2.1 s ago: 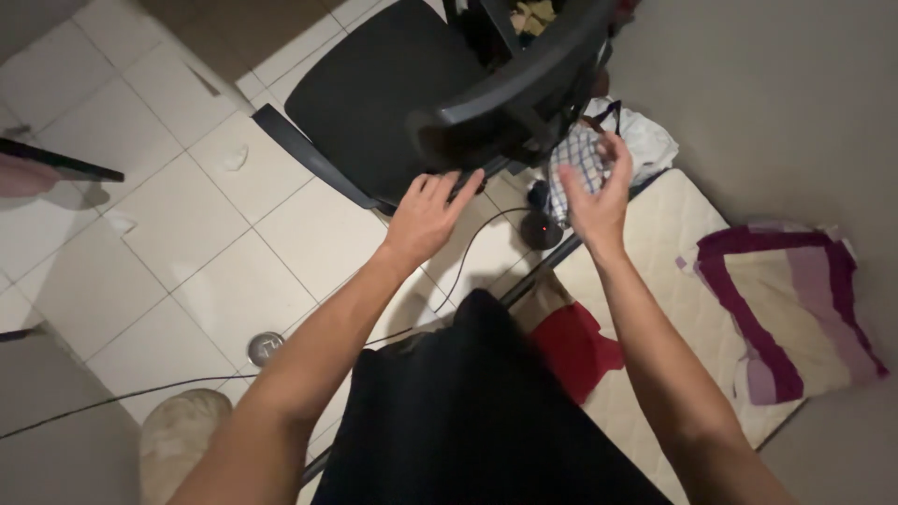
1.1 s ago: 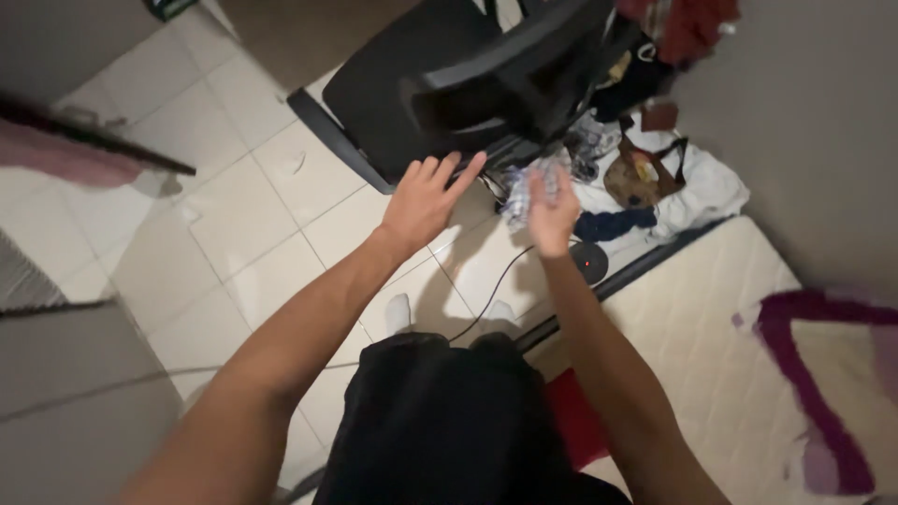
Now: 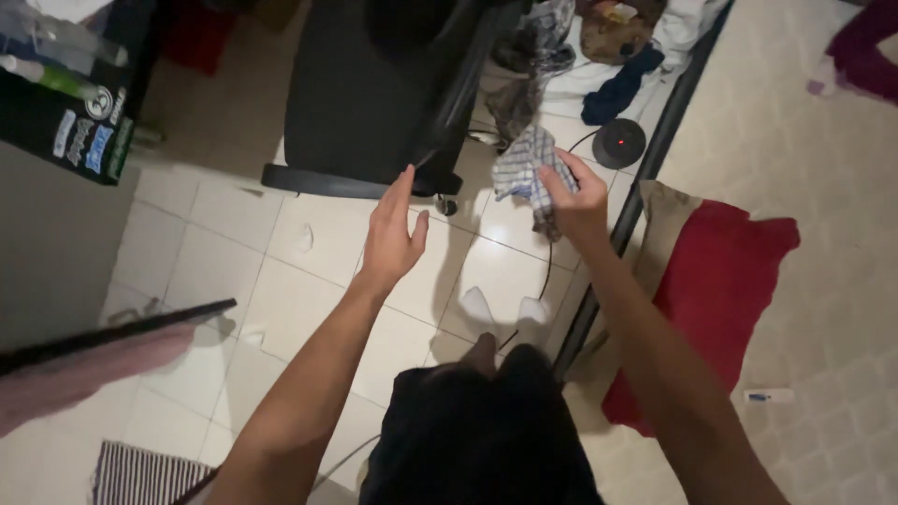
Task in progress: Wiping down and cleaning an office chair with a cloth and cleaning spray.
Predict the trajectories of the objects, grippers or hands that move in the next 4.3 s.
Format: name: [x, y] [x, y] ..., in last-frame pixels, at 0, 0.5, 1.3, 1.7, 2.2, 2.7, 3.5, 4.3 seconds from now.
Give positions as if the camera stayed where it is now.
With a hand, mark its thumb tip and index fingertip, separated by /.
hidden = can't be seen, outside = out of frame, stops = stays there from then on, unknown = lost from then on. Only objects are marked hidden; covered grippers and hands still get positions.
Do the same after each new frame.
black office chair: [390, 87] [377, 88] [398, 150] [402, 159] [404, 148] [398, 133] [429, 86] [438, 83]
blue and white checkered cloth: [528, 171] [501, 220] [449, 222] [446, 225] [457, 230] [500, 254] [505, 131] [533, 115]
left hand: [423, 213]/[408, 166] [420, 235]/[390, 192] [384, 258]/[369, 216] [389, 271]/[375, 225] [384, 276]/[365, 230] [370, 254]/[348, 215] [424, 226]/[399, 183] [417, 219]/[396, 177]
right hand: [544, 170]/[552, 150] [509, 222]/[516, 207] [449, 221]/[447, 219] [437, 231]/[436, 227] [443, 236]/[441, 239] [508, 247]/[519, 227] [496, 140]/[504, 107] [510, 138]/[508, 117]

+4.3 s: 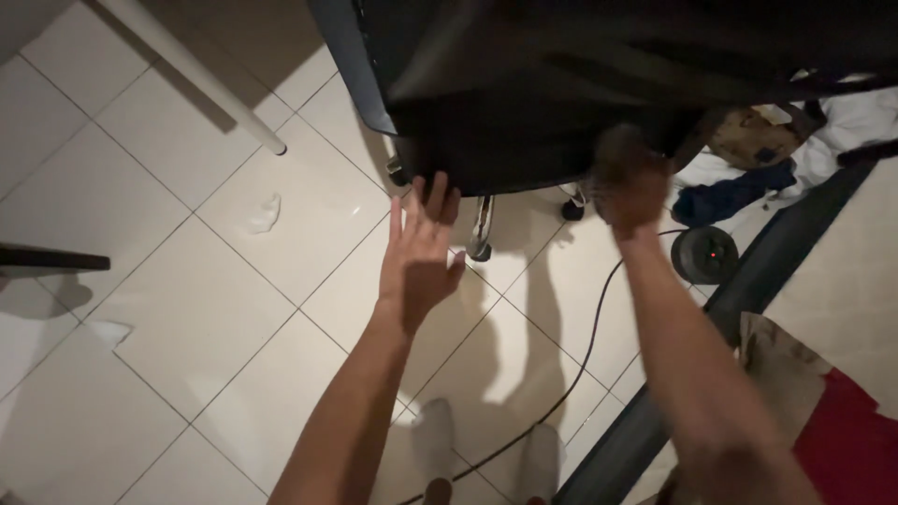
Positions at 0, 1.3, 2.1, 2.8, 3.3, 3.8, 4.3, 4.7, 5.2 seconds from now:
black office chair: [547, 81] [552, 87] [596, 83] [615, 78] [570, 86] [566, 88] [534, 90] [545, 56] [545, 56]
blue and white checkered cloth: [620, 161] [515, 190] [590, 227] [639, 214] [616, 193] [617, 174] [448, 172] [513, 221] [686, 248]
left hand: [459, 252]/[451, 189] [405, 250]/[402, 199] [410, 261]/[400, 207] [451, 260]/[460, 211] [456, 263]/[463, 207] [450, 271]/[453, 208] [405, 290]/[392, 223] [384, 300]/[364, 245] [481, 250]/[464, 179]
right hand: [582, 182]/[587, 157] [467, 194]/[452, 182] [584, 239]/[575, 222] [655, 179]/[664, 157] [622, 167]/[622, 160] [588, 182]/[584, 159] [449, 191]/[423, 173] [521, 232]/[494, 209] [694, 239]/[704, 192]

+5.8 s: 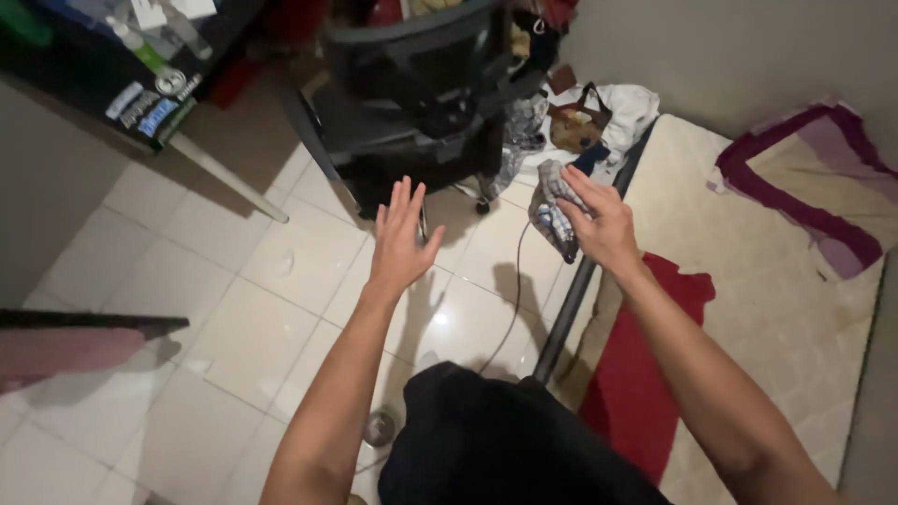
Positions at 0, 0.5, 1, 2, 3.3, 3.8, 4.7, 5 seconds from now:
blue and white checkered cloth: [556, 210] [579, 194] [527, 175] [482, 132] [458, 190] [462, 186] [495, 211] [510, 176]
left hand: [440, 229]/[420, 183] [494, 219]/[475, 173] [474, 197]/[459, 154] [450, 198]/[425, 160] [399, 233]/[367, 201] [387, 258]/[357, 226] [377, 258]/[347, 229] [419, 234]/[395, 201]
right hand: [561, 206]/[565, 172] [584, 184]/[596, 154] [532, 171]/[543, 153] [458, 151]/[448, 135] [472, 182]/[456, 174] [465, 208]/[445, 205] [506, 211]/[487, 194] [537, 178]/[513, 151]

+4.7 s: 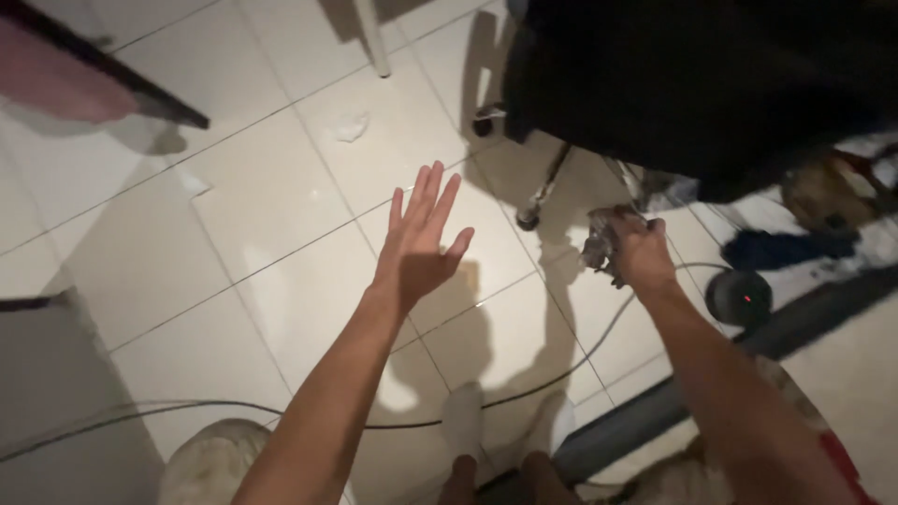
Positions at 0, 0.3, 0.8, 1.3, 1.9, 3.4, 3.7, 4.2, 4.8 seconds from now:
black office chair: [688, 81] [688, 81] [688, 81] [688, 81] [688, 81] [598, 55] [517, 78] [472, 109] [475, 116]
blue and white checkered cloth: [608, 241] [668, 221] [774, 147] [751, 290] outside [756, 190] [658, 196] [587, 213] [766, 189]
left hand: [465, 231]/[451, 174] [533, 234]/[530, 175] [601, 242]/[606, 184] [660, 256]/[662, 190] outside [546, 209]/[542, 165] [546, 248]/[555, 204] [521, 254]/[523, 208] [518, 260]/[504, 212]
right hand: [620, 249]/[611, 218] [698, 242]/[698, 195] [754, 191]/[763, 137] [772, 303]/[769, 273] outside [795, 193]/[806, 174] [683, 189]/[694, 168] [548, 250]/[532, 223] [791, 189]/[780, 163]

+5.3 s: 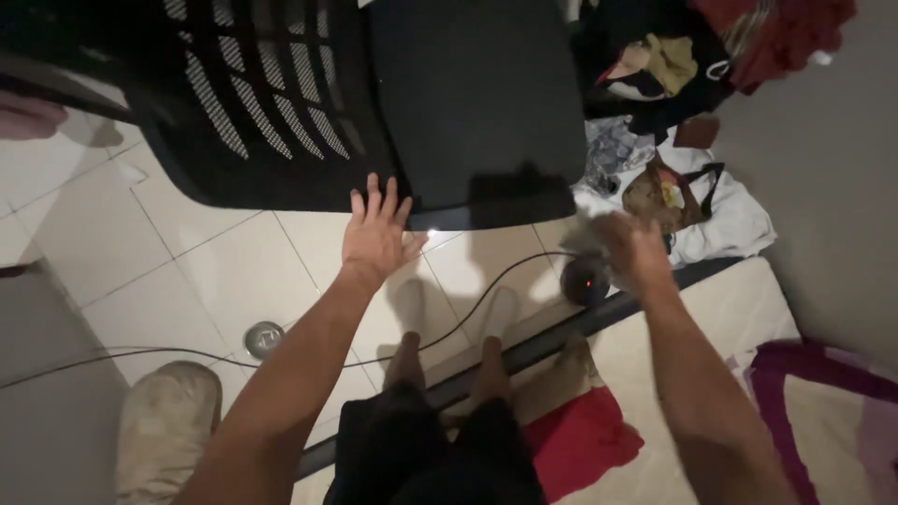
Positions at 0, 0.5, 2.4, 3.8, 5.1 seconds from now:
black office chair: [393, 112] [411, 117] [487, 78] [501, 78] [491, 85]
blue and white checkered cloth: [596, 231] [568, 210] outside outside outside
left hand: [425, 239]/[407, 197] [400, 210]/[371, 184] outside outside outside
right hand: [605, 243]/[601, 221] [584, 216]/[574, 196] [431, 18]/outside outside outside

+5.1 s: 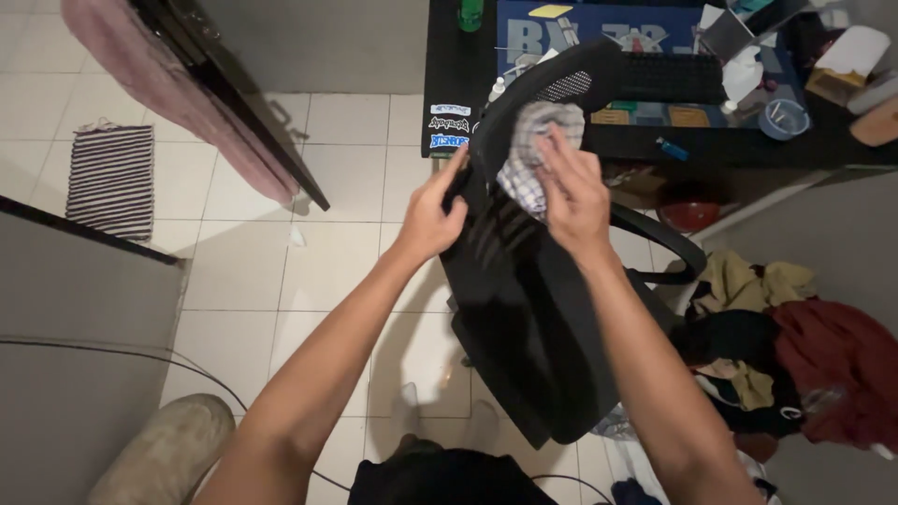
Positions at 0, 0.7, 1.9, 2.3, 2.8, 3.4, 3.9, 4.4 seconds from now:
black office chair: [554, 288] [563, 306] [405, 295] [361, 284] [349, 244] [343, 240] [312, 256] [313, 265]
blue and white checkered cloth: [537, 151] [548, 151] [419, 168] [365, 147] [347, 124] [324, 102] [237, 89] [299, 199]
left hand: [465, 200]/[462, 152] [501, 203]/[494, 180] [278, 242]/[273, 212] [226, 215]/[213, 204] [185, 189]/[184, 191] [136, 175]/[138, 174] [92, 170]/[106, 181] [182, 269]/[154, 256]
right hand: [539, 174]/[535, 144] [538, 187]/[524, 159] [411, 142]/[414, 95] [352, 117]/[341, 61] [302, 68]/[278, 54] [269, 36]/[265, 21] [175, 18]/[162, 14] [276, 138]/[292, 145]

